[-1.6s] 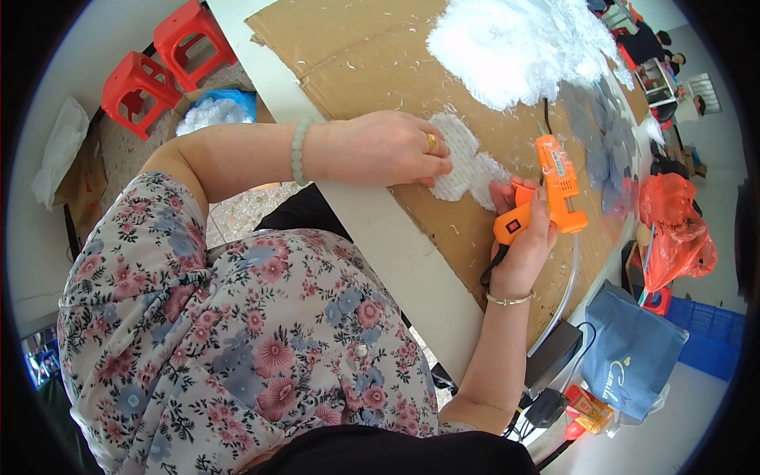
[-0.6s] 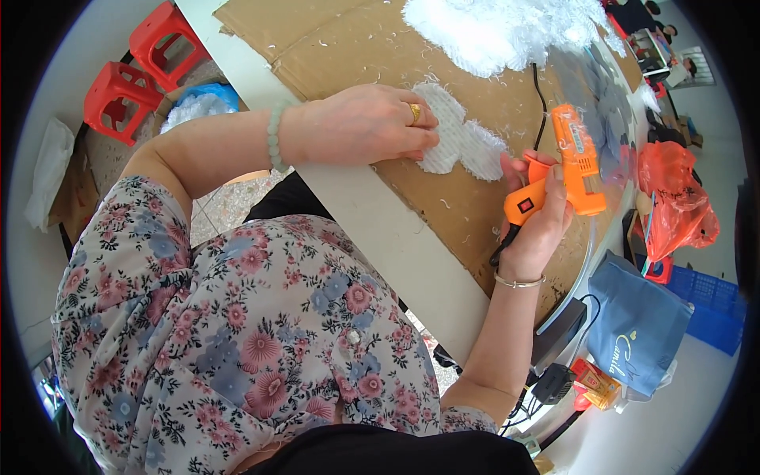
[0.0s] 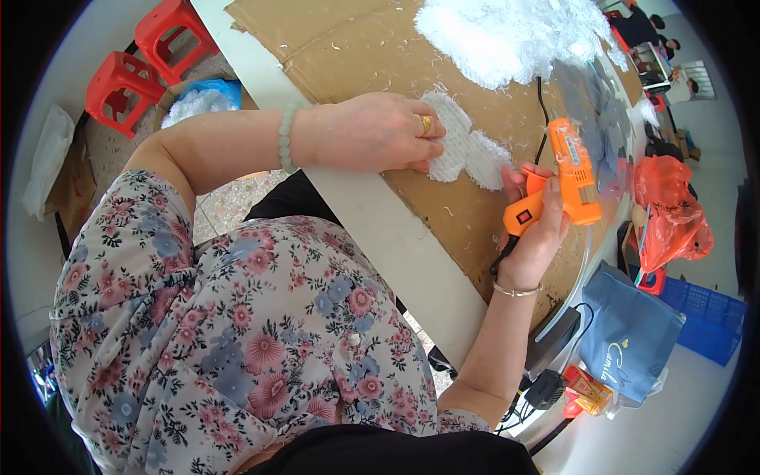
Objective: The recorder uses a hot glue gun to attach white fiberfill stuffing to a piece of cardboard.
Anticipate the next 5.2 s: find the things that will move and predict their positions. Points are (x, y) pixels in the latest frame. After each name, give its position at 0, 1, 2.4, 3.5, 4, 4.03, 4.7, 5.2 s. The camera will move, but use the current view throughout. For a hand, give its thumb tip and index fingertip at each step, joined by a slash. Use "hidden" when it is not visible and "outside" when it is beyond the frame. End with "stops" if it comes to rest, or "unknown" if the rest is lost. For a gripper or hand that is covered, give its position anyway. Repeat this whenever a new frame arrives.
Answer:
orange hot glue gun: (568, 179) (516, 192) (481, 159) (510, 188) (528, 198) (526, 195) (524, 208) (526, 204)
left hand: (422, 163)/(426, 148) (387, 169)/(404, 146) (374, 171)/(380, 142) (388, 169)/(387, 143) (396, 172)/(397, 145) stops
right hand: (552, 182)/(539, 168) (495, 212)/(496, 196) (462, 182)/(468, 180) (491, 211)/(498, 210) (509, 221)/(514, 216) (508, 218)/(513, 213) (506, 230)/(511, 224) (510, 226)/(513, 219)

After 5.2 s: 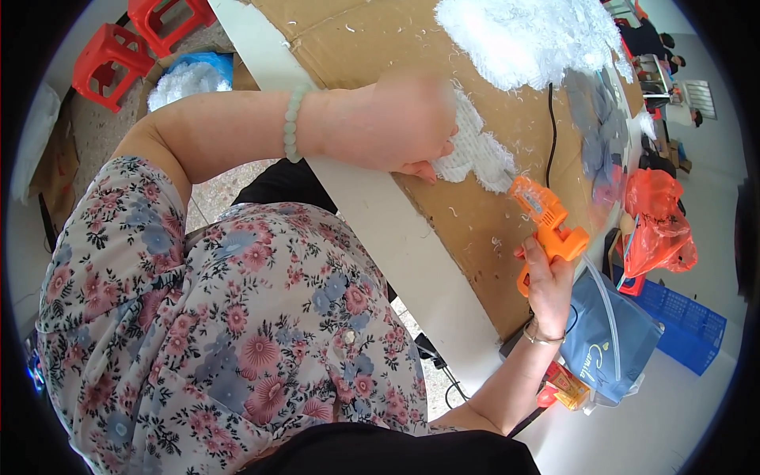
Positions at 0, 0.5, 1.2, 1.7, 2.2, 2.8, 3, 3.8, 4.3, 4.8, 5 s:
orange hot glue gun: (547, 221) (546, 218) (554, 237) (545, 229) (544, 221) (576, 235) (596, 245) (585, 216) (585, 243) (571, 241) (579, 237)
right hand: (530, 242)/(532, 234) (528, 241)/(532, 233) (534, 260)/(536, 247) (525, 252)/(529, 241) (524, 242)/(530, 230) (555, 251)/(557, 246) (577, 261)/(570, 255) (567, 231)/(559, 226) (570, 238)/(565, 224) (558, 242)/(555, 225) (561, 248)/(558, 232)

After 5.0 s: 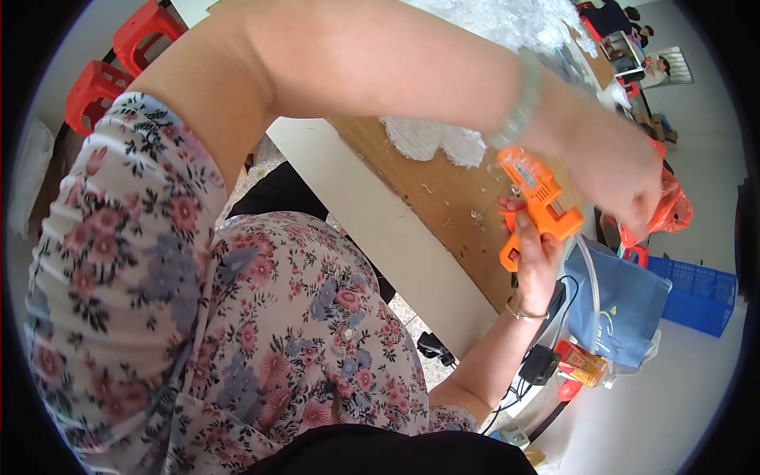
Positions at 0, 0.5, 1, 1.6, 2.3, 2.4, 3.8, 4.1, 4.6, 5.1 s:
orange hot glue gun: (539, 199) (538, 211) (526, 206) (510, 195) (531, 204) (537, 208) (563, 171) (569, 176) (562, 165) (559, 148)
white two-lobed furry fabric piece: (431, 137) (431, 137) (431, 137) (431, 137) (431, 137) (431, 137) (449, 129) (465, 138) (470, 131) (466, 111)
left hand: (616, 240)/(604, 222) (432, 184)/(432, 150) (407, 183)/(421, 148) (411, 183)/(408, 150) (417, 175)/(407, 147) (418, 176)/(408, 147) (462, 89)/(458, 87) (461, 106)/(453, 99) (461, 82)/(471, 84) (478, 70)/(479, 74)
right hand: (522, 213)/(517, 199) (524, 230)/(524, 214) (509, 228)/(511, 215) (494, 219)/(500, 209) (516, 227)/(516, 223) (520, 230)/(520, 226) (561, 176)/(540, 165) (563, 180)/(543, 170) (555, 172)/(533, 154) (554, 149)/(533, 133)

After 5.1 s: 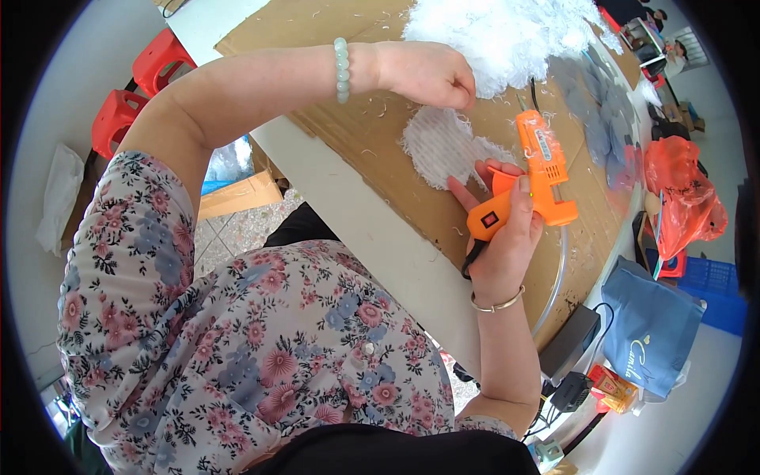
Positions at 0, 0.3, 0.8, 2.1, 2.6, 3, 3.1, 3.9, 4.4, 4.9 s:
orange hot glue gun: (536, 177) (556, 171) (555, 171) (579, 204) (576, 202) (579, 203) (580, 203) (604, 210) (590, 180) (573, 175)
white two-lobed furry fabric piece: (449, 146) (448, 151) (460, 164) (460, 164) (460, 166) (477, 177) (475, 176) (484, 174) (479, 176) (495, 183)
left hand: (457, 103)/(462, 106) (454, 115)/(458, 117) (453, 127)/(461, 126) (479, 132)/(474, 130) (492, 140)/(491, 145) (479, 159)/(481, 156) (487, 154)/(492, 151) (503, 145)/(530, 152) (494, 157)/(519, 158) (489, 187)/(498, 179)
right hand: (527, 180)/(509, 164) (547, 174)/(525, 159) (544, 172)/(527, 155) (572, 206)/(558, 185) (572, 204)/(556, 186) unknown

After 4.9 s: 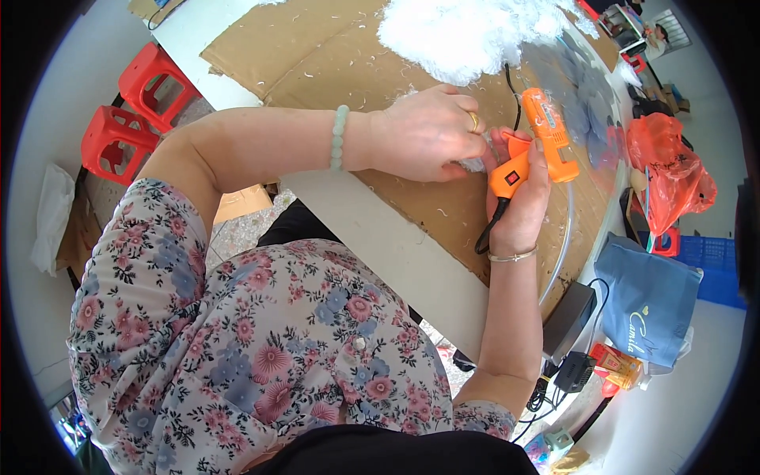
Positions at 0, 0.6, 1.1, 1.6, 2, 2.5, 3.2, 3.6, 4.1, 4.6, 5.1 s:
orange hot glue gun: (543, 142) (586, 179) (561, 172) (559, 167) (561, 166) (549, 158) (535, 164) (486, 182) (423, 172) (414, 174) (413, 178)
white two-lobed furry fabric piece: (465, 160) (421, 127) (460, 183) (491, 168) (488, 166) (459, 157) (411, 152) (411, 152) (385, 162) (377, 167) (371, 170)
left hand: (458, 163)/(465, 154) (487, 184)/(490, 180) (486, 168)/(483, 162) (473, 188)/(481, 180) (476, 169)/(472, 166) (458, 154)/(462, 140) (368, 104)/(382, 94) (342, 109)/(357, 100) (345, 115)/(361, 111) (346, 119)/(359, 117) (349, 115)/(359, 118)
right hand: (540, 142)/(520, 132) (579, 174)/(561, 163) (554, 169)/(535, 162) (551, 165)/(534, 156) (552, 165)/(536, 155) (542, 160)/(518, 151) (522, 168)/(505, 154) (470, 200)/(460, 182) (405, 193)/(408, 188) (399, 194)/(401, 196) (399, 203)/(402, 205)

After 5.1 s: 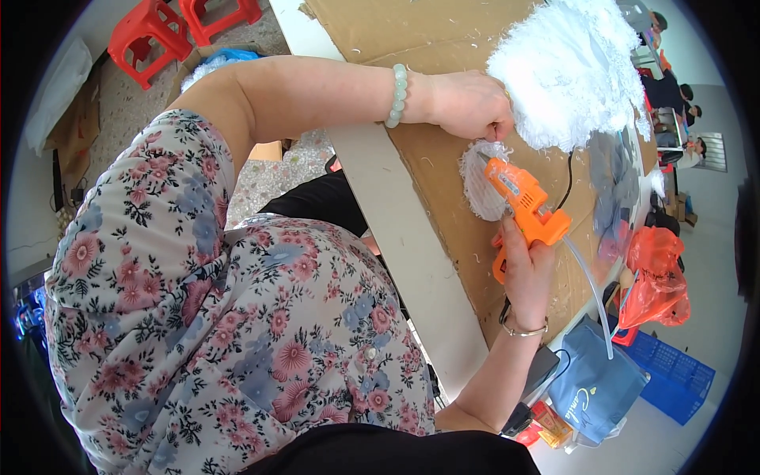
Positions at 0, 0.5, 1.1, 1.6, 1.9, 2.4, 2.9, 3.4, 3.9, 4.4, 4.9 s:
orange hot glue gun: (526, 208) (564, 239) (594, 236) (593, 242) (592, 239) (598, 241) (618, 291) (624, 336) (562, 239) (542, 228) (544, 239)
white two-lobed furry fabric piece: (481, 183) (500, 180) (511, 179) (505, 176) (505, 176) (505, 176) (505, 176) (505, 176) (497, 174) (506, 167) (508, 177)
left hand: (489, 131)/(493, 137) (499, 120)/(499, 120) (504, 140)/(505, 139) (523, 133)/(523, 131) (530, 144)/(532, 141) (522, 181)/(529, 174) (581, 238)/(585, 236) (585, 236)/(597, 242) (491, 167)/(505, 159) (497, 170)/(506, 166) (501, 166)/(500, 163)
right hand: (510, 222)/(505, 224) (546, 248)/(540, 241) (591, 237)/(573, 226) (591, 241)/(574, 230) (588, 239)/(571, 227) (588, 246)/(578, 240) (612, 292)/(607, 283) (617, 331)/(609, 320) (550, 257)/(548, 242) (527, 243)/(523, 235) (529, 257)/(528, 252)

